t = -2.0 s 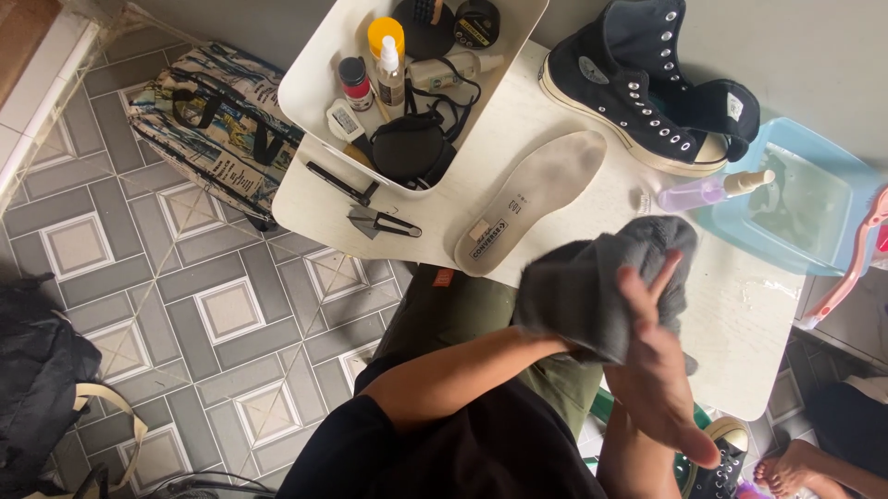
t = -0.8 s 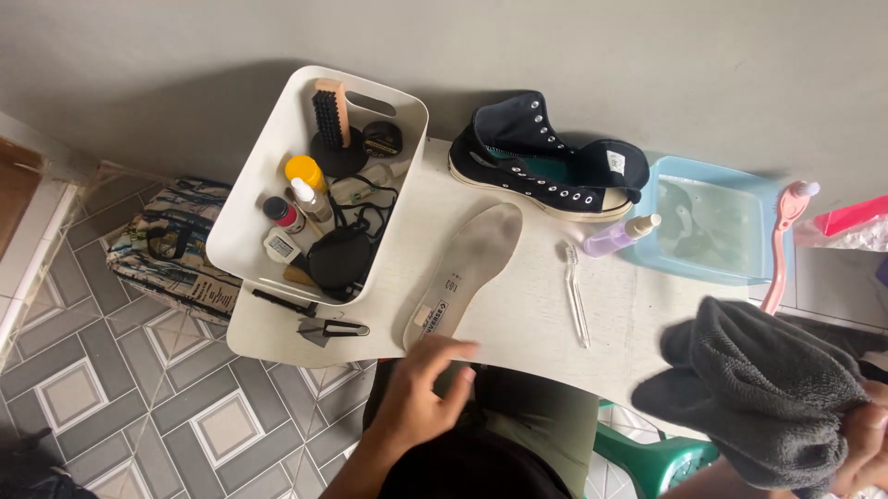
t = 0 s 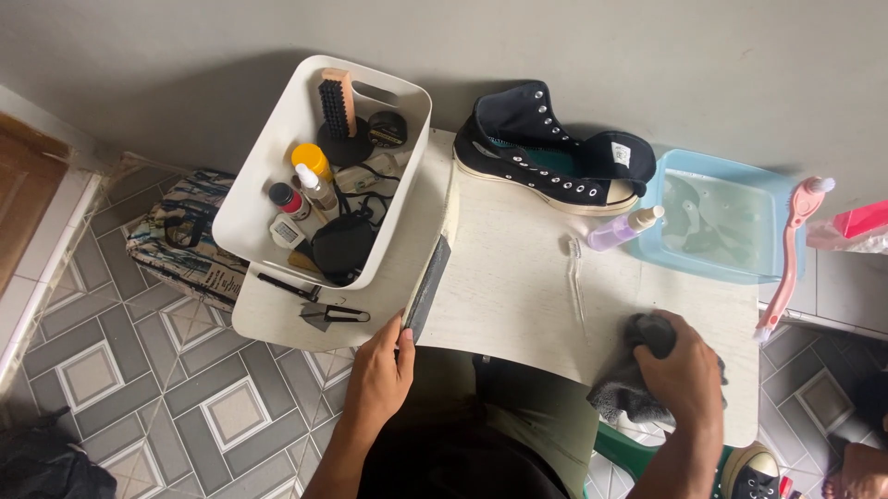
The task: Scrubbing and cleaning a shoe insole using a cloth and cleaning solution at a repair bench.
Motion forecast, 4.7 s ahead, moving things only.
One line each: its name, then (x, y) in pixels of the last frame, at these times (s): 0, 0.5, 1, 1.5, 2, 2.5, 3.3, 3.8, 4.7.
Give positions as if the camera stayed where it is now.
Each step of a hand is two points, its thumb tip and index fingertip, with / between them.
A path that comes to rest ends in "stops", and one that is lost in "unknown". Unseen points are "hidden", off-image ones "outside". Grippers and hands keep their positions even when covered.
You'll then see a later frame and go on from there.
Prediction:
dark gray cloth: (638, 374) (507, 292) (525, 401) (636, 367) (678, 360) stops
shoe insole: (436, 263) (450, 255) (451, 267) (456, 277) (461, 272) (475, 254) stops
clear toothbrush: (577, 286) (577, 286) (577, 286) (577, 286) (602, 280) (783, 221) hidden hidden hidden
left hand: (409, 334)/(408, 311) (386, 349)/(402, 323) (395, 340)/(413, 323) (415, 330)/(410, 302) (445, 345)/(413, 297) (450, 319)/(419, 272) (447, 308)/(416, 266) stops
right hand: (647, 357)/(657, 316) (518, 289)/(521, 233) (555, 443)/(514, 386) (618, 336)/(633, 302) (584, 311)/(591, 313) (765, 230)/(749, 217) (671, 204)/(677, 211) (688, 200)/(680, 216) (691, 193)/(679, 209)

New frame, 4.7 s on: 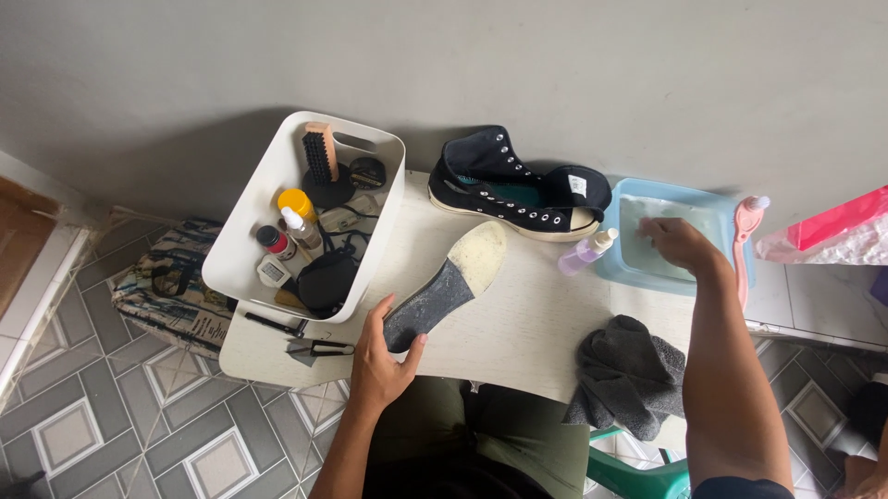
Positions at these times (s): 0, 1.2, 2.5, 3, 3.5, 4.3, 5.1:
clear toothbrush: hidden hidden (632, 221) (646, 191) (667, 192) (666, 213) (696, 230)
left hand: (421, 339)/(391, 297) (420, 338)/(389, 299) (421, 339)/(389, 299) (421, 338)/(389, 298) (421, 337)/(389, 297) (421, 338)/(390, 299) (432, 355)/(399, 305)
right hand: (647, 221)/(640, 236) (641, 240)/(634, 229) (622, 221)/(626, 228) (643, 199)/(636, 199) (660, 196)/(650, 199) (686, 229)/(676, 218) (720, 262)/(716, 239)

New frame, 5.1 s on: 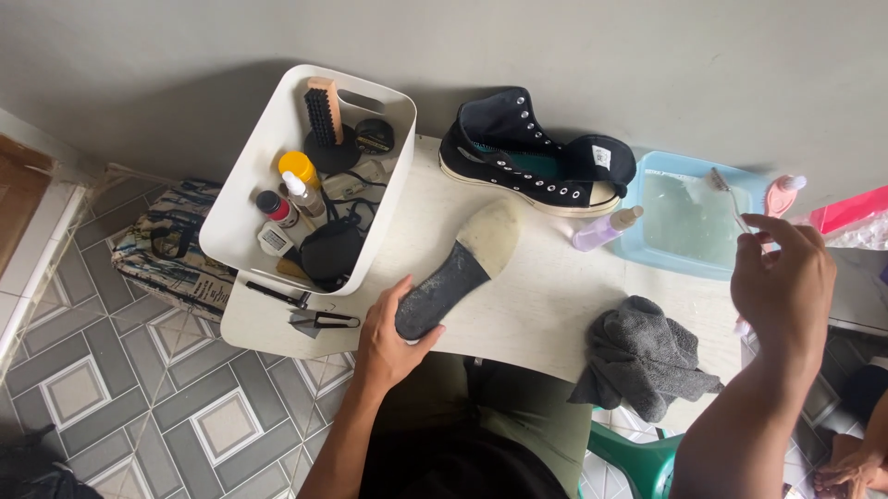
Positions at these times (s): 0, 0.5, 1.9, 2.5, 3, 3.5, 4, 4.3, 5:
shoe insole: (459, 270) (469, 285) stops
clear toothbrush: (734, 208) (525, 271) (519, 280) (519, 275) (554, 256) (535, 270) (501, 276) (497, 275) (525, 282)
left hand: (440, 330)/(408, 278) (446, 342)/(422, 282) (444, 336)/(421, 281) (442, 335)/(420, 281) (444, 336)/(424, 284) stops
right hand: (753, 243)/(751, 218) (537, 292)/(528, 276) (530, 299)/(521, 282) (529, 294)/(521, 277) (564, 280)/(560, 259) (541, 292)/(538, 277) (515, 295)/(502, 277) (510, 296)/(496, 280) (538, 304)/(530, 284)

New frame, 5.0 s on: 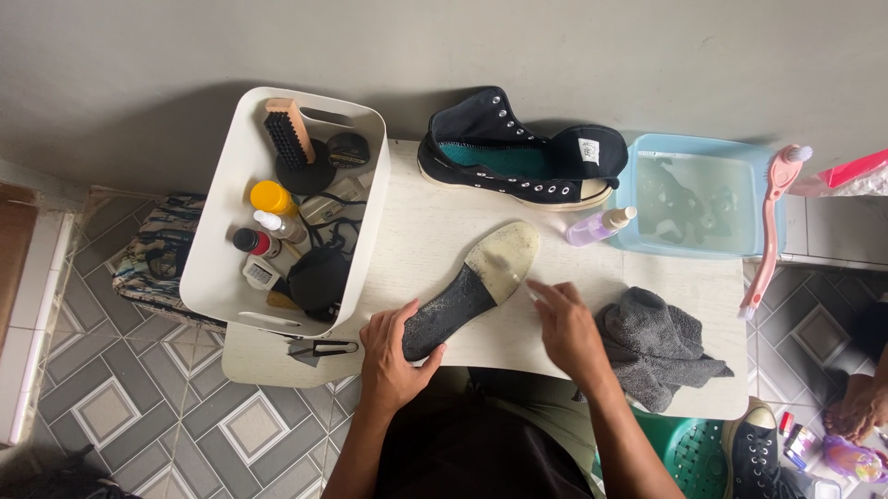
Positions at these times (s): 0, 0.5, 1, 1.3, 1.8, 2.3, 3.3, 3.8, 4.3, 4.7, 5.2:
shoe insole: (470, 288) (469, 287) (460, 282) stops
clear toothbrush: (522, 283) (537, 290) (738, 208) (696, 209) (759, 164) (726, 196) (482, 323) stops
purple spray bottle: (598, 226) (598, 226) (598, 226) (598, 226) (598, 226) (598, 226) (598, 226) (595, 227) (569, 342) (540, 285) (517, 284)
left hand: (442, 346)/(416, 301) (441, 343)/(417, 300) (432, 338)/(409, 303) (429, 337)/(404, 303) (430, 337)/(404, 304) (429, 338)/(404, 304) (425, 344)/(400, 308) (422, 342)/(397, 308) (424, 340)/(398, 306) (428, 336)/(406, 303) (429, 336)/(407, 303)
right hand: (537, 303)/(528, 281) (557, 313)/(542, 294) (731, 231)/(722, 208) (677, 216)/(667, 208) (731, 187)/(721, 181) (712, 199)/(714, 181) (566, 306)/(568, 274) (589, 234)/(614, 207) (602, 337)/(582, 274) (527, 295)/(552, 243) (507, 297)/(501, 262)

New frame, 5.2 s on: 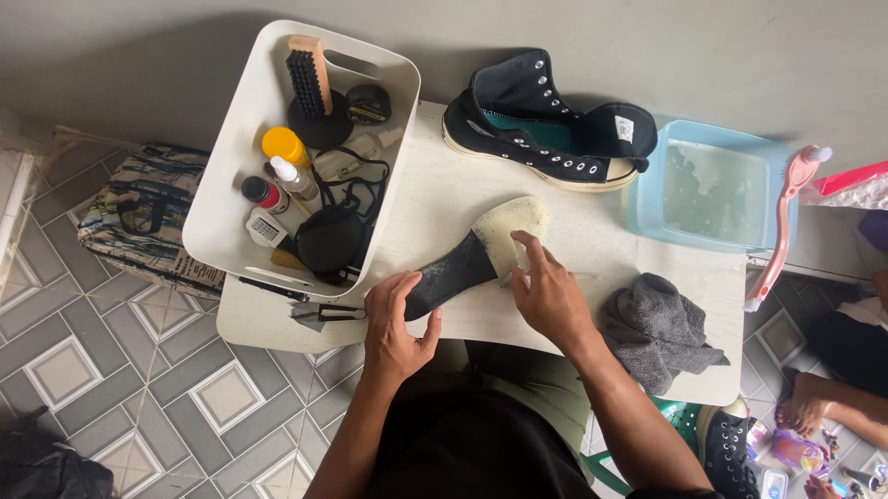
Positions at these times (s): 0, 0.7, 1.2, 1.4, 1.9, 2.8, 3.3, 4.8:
clear toothbrush: (583, 277) (583, 277) (583, 277) (583, 277) (583, 277) (578, 280) (569, 290) (599, 258)
purple spray bottle: (526, 261) (540, 236) (625, 184) (624, 193) (622, 205) stops
right hand: (519, 272)/(515, 237) (524, 251)/(540, 206) (615, 170)/(641, 156) (611, 174)/(674, 143) (565, 294)/(551, 268) (561, 277)/(552, 270) (551, 294)/(544, 288) (568, 272)/(563, 261)

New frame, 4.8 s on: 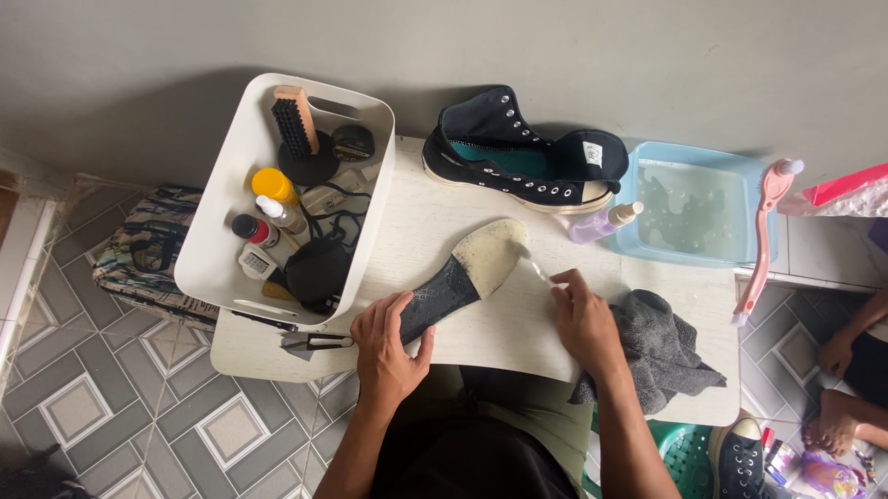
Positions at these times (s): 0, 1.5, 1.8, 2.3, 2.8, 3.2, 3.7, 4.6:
clear toothbrush: (542, 274) (499, 291) (497, 289) (494, 280) (493, 272) (501, 267) (498, 296) (502, 279)
right hand: (556, 292)/(552, 282) (521, 302)/(515, 295) (514, 297)/(506, 288) (507, 291)/(501, 283) (510, 285)/(503, 276) (520, 280)/(515, 269) (520, 312)/(514, 300) (513, 286)/(505, 278)

